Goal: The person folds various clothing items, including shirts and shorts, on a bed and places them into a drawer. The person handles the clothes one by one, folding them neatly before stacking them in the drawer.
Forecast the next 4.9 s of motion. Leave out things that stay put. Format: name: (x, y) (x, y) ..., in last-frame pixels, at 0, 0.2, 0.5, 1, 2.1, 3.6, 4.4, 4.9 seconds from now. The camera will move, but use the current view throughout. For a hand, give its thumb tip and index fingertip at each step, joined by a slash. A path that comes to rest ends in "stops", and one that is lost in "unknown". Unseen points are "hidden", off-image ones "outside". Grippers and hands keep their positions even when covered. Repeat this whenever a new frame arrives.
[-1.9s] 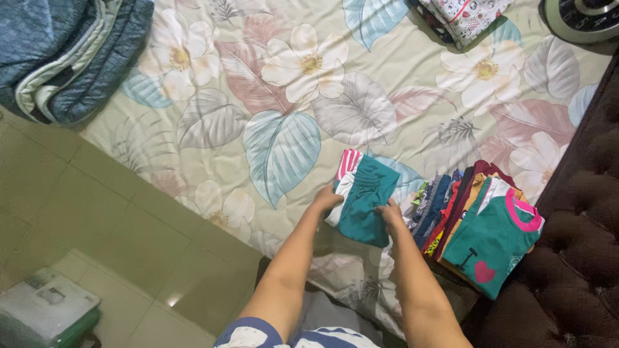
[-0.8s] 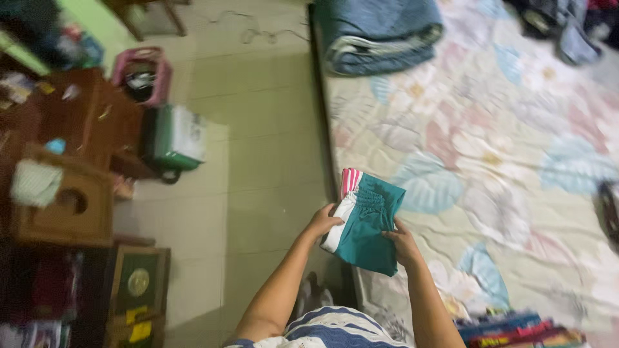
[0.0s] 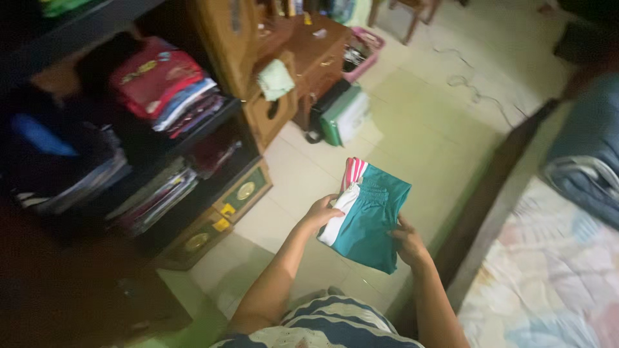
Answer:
teal shorts with white and pink-striped side: (367, 216) (343, 203) (315, 187) (263, 162) (211, 122) (172, 81) stops
left hand: (341, 214)/(341, 196) (314, 206)/(312, 191) (283, 193)/(279, 178) (229, 172)/(218, 161) (130, 106)/(139, 103) (249, 129)/(233, 106) (397, 210)/(408, 187) (459, 276)/(486, 262)
right hand: (390, 233)/(389, 209) (361, 218)/(359, 195) (332, 190)/(328, 169) (277, 149)/(266, 133) (172, 56)/(172, 44) (260, 137)/(274, 122) (404, 229)/(423, 230) (462, 300)/(481, 314)

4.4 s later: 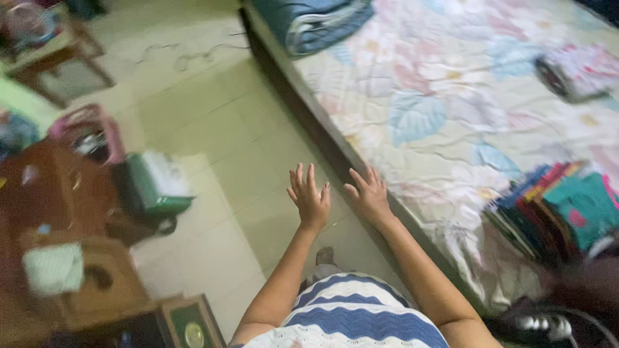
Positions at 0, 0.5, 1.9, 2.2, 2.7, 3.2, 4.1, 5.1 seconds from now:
teal shirt with pink heart and collar: (592, 211) (592, 211) (553, 188) (556, 185) (533, 178) (489, 147) (334, 147) (212, 244)
left hand: (327, 186)/(311, 166) (400, 159)/(398, 134) (517, 184)/(511, 184) (517, 173)/(517, 172) (501, 161)/(506, 164) (462, 139)/(467, 125) (315, 164)/(301, 138) (227, 268)/(192, 261)
right hand: (346, 187)/(352, 170) (419, 167)/(433, 158) (560, 217)/(552, 221) (579, 219)/(551, 214) (538, 202)/(543, 194) (499, 172)/(504, 157) (355, 155)/(341, 135) (240, 215)/(212, 216)

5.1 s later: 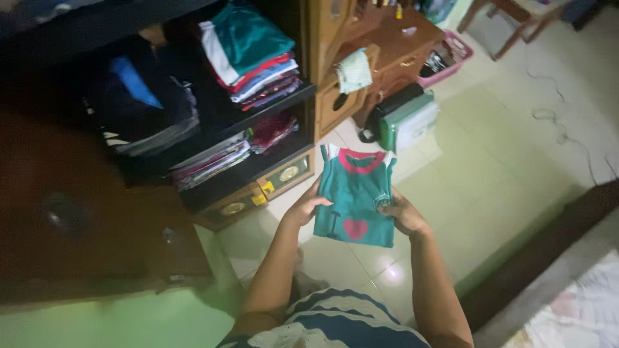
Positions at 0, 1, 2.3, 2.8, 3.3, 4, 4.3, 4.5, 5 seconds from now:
teal shirt with pink heart and collar: (356, 196) (217, 49) (214, 25) (229, 14) (229, 14) hidden hidden hidden hidden
left hand: (328, 205)/(332, 171) (222, 92)/(211, 63) (230, 87)/(219, 65) (276, 113)/(267, 86) (361, 164)/(366, 136) (480, 297)/(510, 283) outside outside outside
right hand: (380, 211)/(374, 183) (271, 76)/(267, 49) (271, 72)/(274, 50) (303, 112)/(313, 94) (376, 173)/(394, 161) (485, 323)/(516, 330) outside outside outside

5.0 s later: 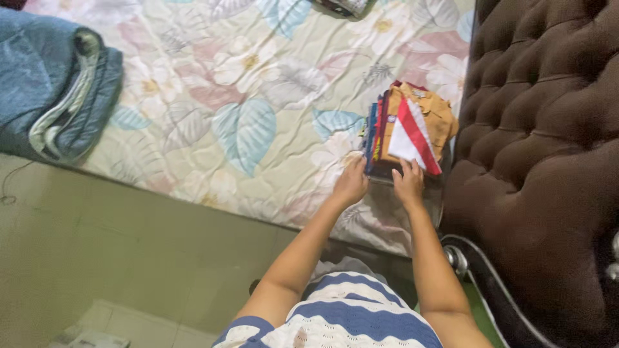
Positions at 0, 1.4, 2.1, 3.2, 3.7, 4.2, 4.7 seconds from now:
tan collared shirt with red-white scarf: (417, 128) (425, 120) (396, 148) (390, 146) (386, 148) (363, 150) (288, 197)
left hand: (365, 177)/(363, 155) (385, 141)/(386, 146) (373, 155)/(372, 146) (357, 159)/(352, 142) (363, 156)/(362, 140) (337, 159)/(332, 133) (272, 215)/(251, 192)
right hand: (392, 171)/(401, 157) (405, 151)/(406, 147) (418, 164)/(416, 179) (414, 146)/(418, 147) (410, 156)/(399, 154) (382, 155)/(377, 144) (310, 183)/(298, 167)

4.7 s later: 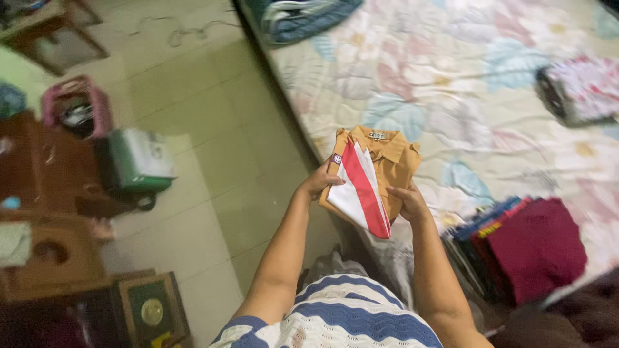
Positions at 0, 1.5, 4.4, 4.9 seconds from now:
tan collared shirt with red-white scarf: (369, 179) (103, 342) hidden hidden
left hand: (342, 182)/(343, 154) outside unknown
right hand: (389, 189)/(391, 170) (130, 295)/(99, 297) unknown

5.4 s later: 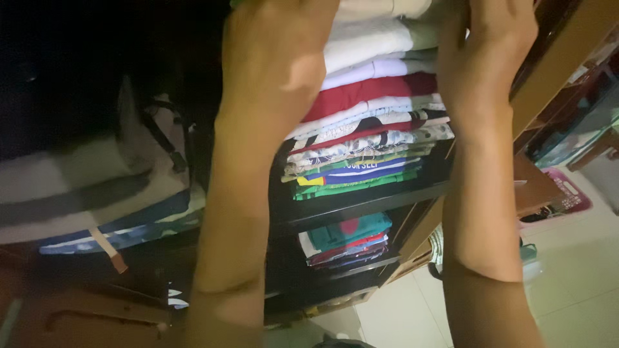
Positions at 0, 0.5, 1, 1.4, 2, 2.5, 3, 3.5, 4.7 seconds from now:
tan collared shirt with red-white scarf: (375, 15) (392, 27) hidden hidden hidden hidden hidden hidden hidden
left hand: (309, 30)/outside (301, 90)/(326, 18) (351, 194)/(348, 152) (392, 280)/(390, 238) outside outside outside outside outside
right hand: (463, 19)/outside (456, 84)/(473, 32) (394, 194)/(422, 151) (413, 277)/(437, 245) outside outside outside outside outside

